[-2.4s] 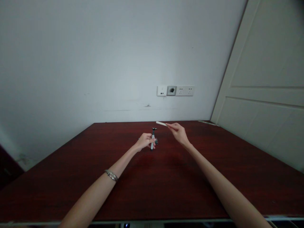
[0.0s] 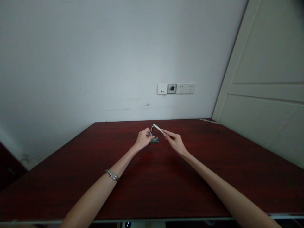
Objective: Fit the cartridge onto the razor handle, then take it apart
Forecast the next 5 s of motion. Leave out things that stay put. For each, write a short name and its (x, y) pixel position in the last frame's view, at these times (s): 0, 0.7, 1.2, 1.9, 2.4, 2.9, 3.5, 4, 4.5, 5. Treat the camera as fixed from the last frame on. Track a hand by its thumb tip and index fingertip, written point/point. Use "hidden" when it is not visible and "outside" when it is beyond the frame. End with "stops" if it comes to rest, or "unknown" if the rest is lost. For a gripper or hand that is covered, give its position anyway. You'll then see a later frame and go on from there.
white toothbrush: (164, 133) (163, 136) (160, 139) (160, 138) (159, 140) (160, 136) (158, 143) (159, 136) (158, 138) (157, 139)
right hand: (165, 135)/(162, 130) (162, 134)/(160, 139) (159, 138)/(157, 143) (159, 137)/(157, 142) (158, 136)/(156, 141) (159, 136)/(157, 141) (158, 139)/(155, 144) (159, 135)/(156, 140) stops

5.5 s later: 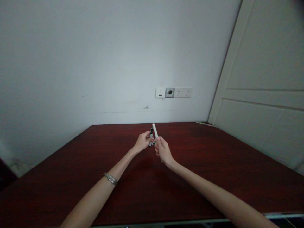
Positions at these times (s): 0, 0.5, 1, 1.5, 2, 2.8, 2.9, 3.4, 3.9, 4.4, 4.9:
silver and black razor handle: (152, 137) (149, 136) (148, 136) (149, 139) (149, 138) (149, 136) stops
white toothbrush: (158, 140) (163, 128) (161, 139) (165, 139) (166, 137) (166, 136) (166, 135) (168, 131) (161, 133) (159, 135) (160, 136)
left hand: (153, 139)/(153, 138) (150, 137)/(152, 136) (146, 137)/(150, 137) (147, 138)/(150, 137) (147, 138)/(151, 135) (147, 137)/(150, 135) (147, 137)/(150, 134) (148, 136)/(149, 133) (149, 134)/(150, 131) (151, 136)/(150, 135) (149, 138)/(150, 136)
right hand: (157, 139)/(154, 144) (164, 128)/(161, 133) (162, 139)/(163, 143) (164, 139)/(164, 143) (165, 137)/(164, 142) (164, 136)/(166, 141) (165, 135)/(167, 140) (169, 131)/(168, 135) (159, 133)/(157, 128) (158, 137)/(157, 129) (160, 136)/(158, 129)

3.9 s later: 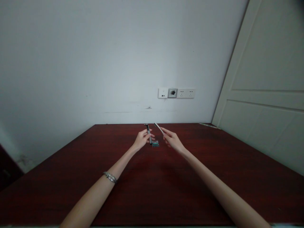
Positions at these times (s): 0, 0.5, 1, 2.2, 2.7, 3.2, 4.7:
white toothbrush: (164, 134) (162, 136) (163, 136) (165, 135) (165, 128) (163, 129) (166, 127)
left hand: (152, 134)/(152, 131) (153, 137)/(153, 135) (152, 138)/(153, 136) (153, 137)/(153, 136) (156, 137)/(155, 138) stops
right hand: (162, 134)/(160, 128) (162, 137)/(160, 130) (163, 137)/(161, 130) (166, 137)/(163, 131) (165, 129)/(163, 127) (164, 129)/(162, 128) (167, 128)/(164, 127)

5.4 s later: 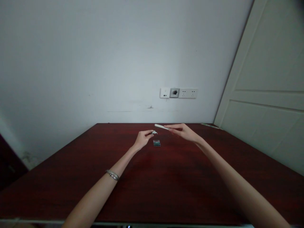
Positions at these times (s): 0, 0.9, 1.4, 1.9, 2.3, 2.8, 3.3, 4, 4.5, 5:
white toothbrush: (168, 129) (166, 138) (168, 136) (165, 142) (165, 142) (165, 144) (164, 142) (172, 132) (170, 142) (165, 151)
right hand: (170, 131)/(164, 127) (169, 138)/(162, 135) (168, 135)/(166, 137) (163, 137)/(163, 140) (163, 138)/(163, 142) (163, 140)/(164, 144) (161, 138)/(162, 142) (171, 133)/(169, 133) (170, 142)/(168, 142) (166, 152)/(162, 152)

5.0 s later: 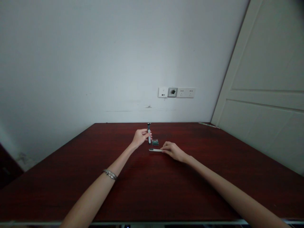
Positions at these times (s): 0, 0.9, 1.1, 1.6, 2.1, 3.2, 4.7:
teal and black razor cartridge: (155, 142) (155, 142) (155, 142) (155, 142) (154, 141) (154, 139) (152, 132)
right hand: (163, 151)/(159, 151) (160, 143)/(157, 143) (157, 140)/(155, 140) (155, 142)/(154, 142) (155, 141)/(155, 142) (156, 138)/(156, 139) (155, 132)/(154, 132)

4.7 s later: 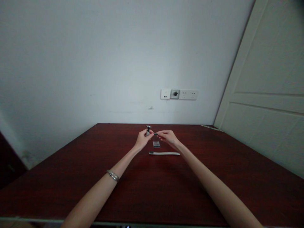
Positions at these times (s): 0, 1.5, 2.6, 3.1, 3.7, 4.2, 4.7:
silver and black razor handle: (148, 132) (144, 134) (146, 135) (153, 141) stops
teal and black razor cartridge: (155, 134) (154, 132) (157, 126) (155, 129) stops
left hand: (154, 134)/(153, 133) (151, 131)/(150, 133) (150, 133)/(149, 134) (158, 142)/(153, 140) stops
right hand: (158, 134)/(157, 134) (156, 135)/(154, 132) (160, 128)/(159, 126) (158, 129)/(157, 127) (158, 131)/(156, 128) stops

